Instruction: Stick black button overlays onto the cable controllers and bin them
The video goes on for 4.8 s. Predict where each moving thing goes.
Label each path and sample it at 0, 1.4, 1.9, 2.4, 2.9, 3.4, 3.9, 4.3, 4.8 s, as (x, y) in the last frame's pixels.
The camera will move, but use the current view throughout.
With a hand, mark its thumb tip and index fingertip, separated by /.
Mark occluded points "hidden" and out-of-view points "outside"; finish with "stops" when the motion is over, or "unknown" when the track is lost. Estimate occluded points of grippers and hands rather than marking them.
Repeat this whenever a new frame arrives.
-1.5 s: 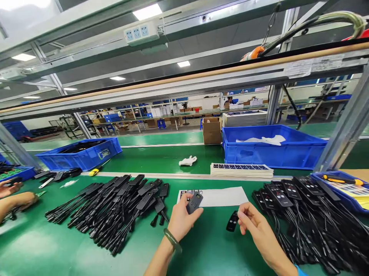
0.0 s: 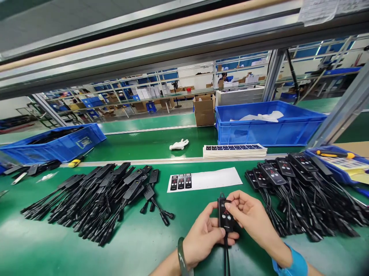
black cable controller: (225, 215) (218, 211) (218, 210) (257, 163) hidden hidden hidden hidden hidden
black cable controller: (149, 192) (149, 192) (149, 192) (149, 192) (149, 192) (149, 192) (142, 191) (189, 188) (211, 202)
black button overlay: (227, 215) (218, 211) (218, 207) (257, 162) hidden hidden hidden hidden hidden
black button overlay: (188, 181) (188, 181) (188, 181) (188, 181) (188, 181) (188, 183) (214, 196) (218, 195) (222, 200)
left hand: (232, 229)/(226, 208) (214, 207)/(219, 204) (222, 208)/(220, 205) (209, 205)/(209, 190) (177, 201)/(180, 189) (179, 200)/(181, 189) (151, 192)/(148, 186) (194, 197)/(192, 187) (218, 217)/(216, 199)
right hand: (224, 204)/(229, 205) (215, 230)/(216, 190) (223, 208)/(217, 190) (259, 171)/(257, 158) (215, 172)/(209, 170) (193, 176)/(193, 180) (223, 193)/(223, 193) (228, 192)/(228, 190) (227, 190)/(229, 193)

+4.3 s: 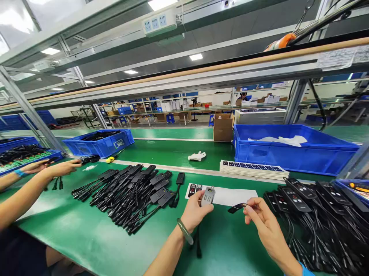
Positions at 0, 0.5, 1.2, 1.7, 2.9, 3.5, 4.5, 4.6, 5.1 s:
black cable controller: (208, 197) (229, 214) (239, 225) (239, 226) (235, 222) (233, 220) hidden hidden hidden
black button overlay: (236, 208) (241, 214) (241, 224) (241, 225) (235, 221) (233, 217) hidden hidden hidden
black button overlay: (198, 189) (198, 189) (198, 189) (198, 189) (198, 189) (198, 189) (198, 189) (198, 189) (218, 187)
left hand: (213, 206)/(210, 196) (237, 228)/(234, 212) (246, 244)/(239, 216) (247, 241)/(239, 214) (230, 213)/(240, 216) (238, 217)/(236, 214) (239, 230)/(231, 204) (239, 231)/(231, 204) (218, 203)/(214, 187)
right hand: (247, 206)/(247, 205) (246, 204)/(248, 208) (241, 210)/(242, 214) (240, 210)/(242, 214) (231, 228)/(233, 202) (235, 217)/(227, 204) (237, 180)/(231, 178) (215, 183)/(211, 184) (226, 180)/(225, 182)

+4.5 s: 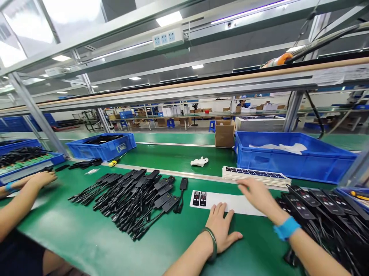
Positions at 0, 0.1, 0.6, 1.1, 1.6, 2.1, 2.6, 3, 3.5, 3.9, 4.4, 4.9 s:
black cable controller: (184, 184) (184, 184) (184, 184) (194, 186) (236, 218) (247, 229) (248, 228) (249, 230) (250, 230) (248, 231) (240, 223) (237, 216)
black button overlay: (203, 199) (203, 199) (224, 192) (243, 216) (253, 219) (250, 227) (250, 228) (251, 228) (251, 229) (249, 231) (240, 221) (238, 215)
left hand: (245, 238)/(235, 210) (244, 238)/(235, 210) (222, 209)/(218, 193) (195, 194)/(194, 183) (246, 230)/(238, 215) (255, 248)/(247, 224) (257, 245)/(247, 225) (258, 241)/(248, 225) (259, 242)/(249, 226) (257, 244)/(248, 227) (239, 216)/(241, 217) (236, 211)/(237, 209)
right hand: (241, 186)/(235, 184) (219, 189)/(215, 190) (231, 186)/(230, 188) (253, 212)/(252, 215) (258, 210)/(258, 212) (250, 216)/(252, 219) (251, 217)/(253, 219) (250, 216)/(252, 219) (250, 216)/(253, 220) (249, 217)/(251, 206) (242, 225)/(236, 206) (240, 230)/(239, 203)

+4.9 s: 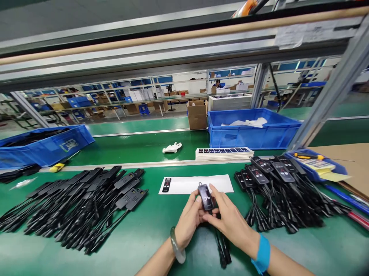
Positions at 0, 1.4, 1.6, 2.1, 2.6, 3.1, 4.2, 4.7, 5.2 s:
black cable controller: (135, 200) (135, 200) (135, 200) (163, 191) (205, 206) (211, 210) (213, 211) (213, 211) (205, 206)
black button overlay: (167, 185) (164, 197) (175, 186) (210, 197) (216, 200) (212, 208) (215, 211) (215, 211) (205, 206)
left hand: (202, 195)/(205, 191) (211, 214)/(208, 193) (186, 195)/(185, 181) (164, 196)/(160, 192) (215, 218)/(210, 199) (215, 230)/(213, 201) (219, 226)/(214, 203) (220, 226)/(215, 206) (202, 207)/(207, 199)
right hand: (207, 211)/(207, 185) (168, 186)/(166, 190) (183, 181)/(184, 183) (217, 194)/(219, 196) (222, 191)/(225, 196) (214, 198)/(219, 201) (213, 199)/(218, 202) (212, 200)/(218, 201) (203, 223)/(204, 191)

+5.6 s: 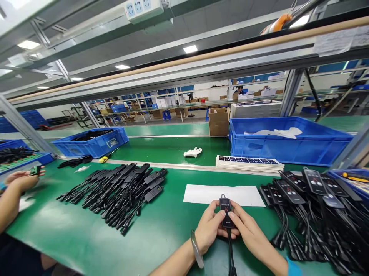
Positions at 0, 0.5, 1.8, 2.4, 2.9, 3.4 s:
black cable controller: (227, 212) (229, 212) (221, 231) (253, 211) hidden hidden
white backing sheet: (224, 195) (224, 195) (263, 123) hidden hidden hidden
bunch of black cable controllers: hidden hidden hidden hidden (280, 210) (242, 225)
left hand: (228, 208)/(228, 206) (223, 204)/(229, 201) (239, 226)/(239, 228) (234, 222)/(237, 206) unknown
right hand: (230, 210)/(223, 200) (229, 218)/(227, 195) (263, 128)/(252, 138) (240, 225)/(237, 206) (275, 224)/(276, 213) (275, 243)/(261, 235)

